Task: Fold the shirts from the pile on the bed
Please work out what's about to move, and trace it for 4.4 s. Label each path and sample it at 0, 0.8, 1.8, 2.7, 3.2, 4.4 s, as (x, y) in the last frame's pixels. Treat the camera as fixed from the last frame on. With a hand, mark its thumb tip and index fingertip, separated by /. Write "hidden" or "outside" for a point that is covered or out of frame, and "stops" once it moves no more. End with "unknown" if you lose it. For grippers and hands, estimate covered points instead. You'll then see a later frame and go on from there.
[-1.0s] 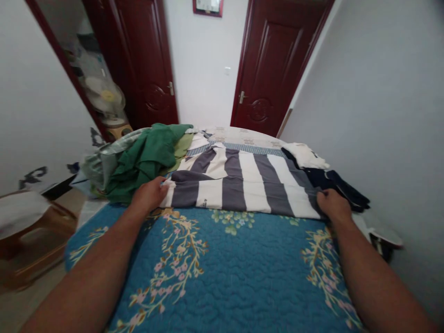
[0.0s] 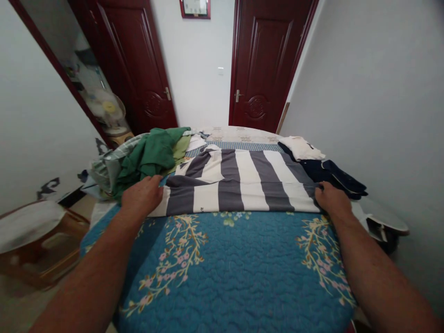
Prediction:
left hand: (163, 187)/(162, 180) (187, 183)/(182, 181) (181, 178)/(177, 180) (216, 194)/(217, 183) (213, 191)/(203, 179) (205, 187)/(196, 175)
right hand: (316, 189)/(320, 184) (320, 185)/(315, 178) (300, 176)/(300, 176) (250, 194)/(249, 183) (289, 186)/(297, 179) (219, 199)/(227, 185)

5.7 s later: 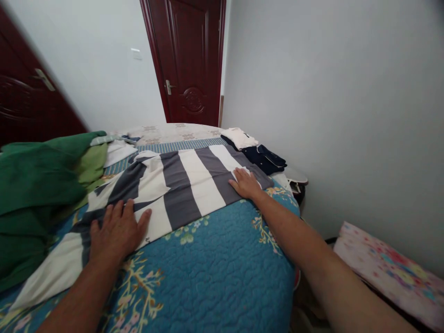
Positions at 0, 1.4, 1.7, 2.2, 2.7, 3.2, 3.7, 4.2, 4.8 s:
left hand: (147, 212)/(132, 201) (77, 281)/(30, 283) (154, 255)/(149, 228) (183, 270)/(173, 241) (183, 269)/(170, 241) (159, 269)/(133, 253) (112, 286)/(78, 273) (109, 287)/(75, 275) (109, 290)/(75, 275)
right hand: (229, 181)/(233, 171) (251, 183)/(251, 175) (230, 195)/(228, 184) (178, 261)/(168, 238) (179, 260)/(170, 237) (196, 246)/(190, 224) (231, 213)/(231, 195) (259, 190)/(266, 182) (260, 190)/(266, 183)

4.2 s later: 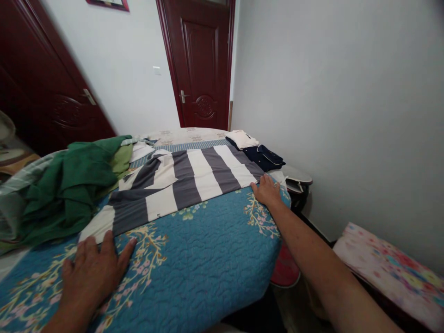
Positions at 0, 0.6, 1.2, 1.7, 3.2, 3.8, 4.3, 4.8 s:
left hand: (131, 242)/(109, 233) (130, 244)/(109, 233) (129, 244)/(112, 234) (149, 227)/(148, 210) (116, 180)/(120, 182) (144, 175)/(147, 173) (156, 179)/(155, 173) (158, 182)/(154, 173)
right hand: (253, 183)/(262, 177) (254, 184)/(262, 178) (256, 184)/(264, 180) (255, 186)/(258, 178) (235, 179)/(236, 173) (234, 178)/(235, 173) (167, 156)/(165, 154) (155, 155)/(156, 157)

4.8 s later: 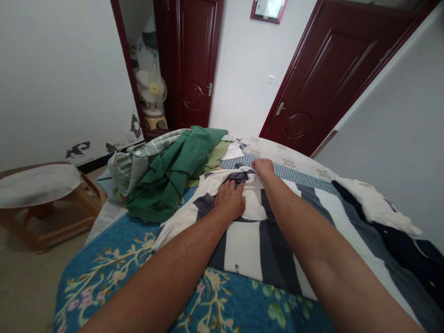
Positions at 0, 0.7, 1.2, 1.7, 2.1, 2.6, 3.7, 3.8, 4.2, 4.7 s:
gray and white striped shirt: (277, 225) (278, 226) (289, 230) (293, 238) (293, 237) (300, 239) (304, 242) (309, 240) (304, 244) (292, 241)
left hand: (243, 198)/(243, 184) (242, 196)/(237, 175) (243, 192)/(235, 172) (237, 183)/(236, 181) (225, 174)/(226, 172) (234, 178)/(234, 171) (248, 223)/(256, 203) (252, 218)/(255, 197) (255, 216)/(252, 212) (207, 178)/(208, 169)
right hand: (249, 162)/(249, 164) (256, 160)/(254, 162) (288, 195)/(287, 190) (286, 239)/(278, 235) (294, 232)/(291, 229) (282, 240)/(273, 236) (271, 240)/(255, 223) (271, 238)/(254, 219) (269, 234)/(252, 218) (316, 212)/(310, 203)

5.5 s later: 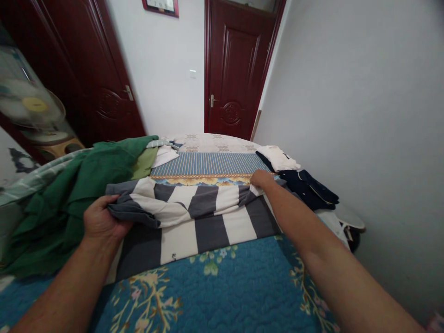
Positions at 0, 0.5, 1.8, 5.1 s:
gray and white striped shirt: (212, 216) (211, 205) (215, 215) (227, 215)
left hand: (122, 197)/(124, 187) (126, 173)/(118, 167) (149, 220)/(133, 215) (154, 187)/(152, 179)

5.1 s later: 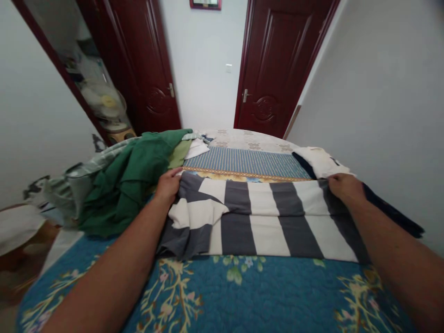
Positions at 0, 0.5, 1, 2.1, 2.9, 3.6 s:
gray and white striped shirt: (253, 216) (251, 215) (256, 214) (257, 225) (255, 218) (255, 216)
left hand: (184, 176)/(183, 168) (186, 182)/(185, 169) (186, 203)/(183, 186) (191, 232)/(194, 234) (173, 207)/(175, 196) (181, 192)/(179, 181)
right hand: (327, 173)/(328, 182) (323, 186)/(322, 186) (277, 202)/(274, 199) (225, 232)/(217, 228) (247, 211)/(245, 208) (248, 209)/(247, 207)

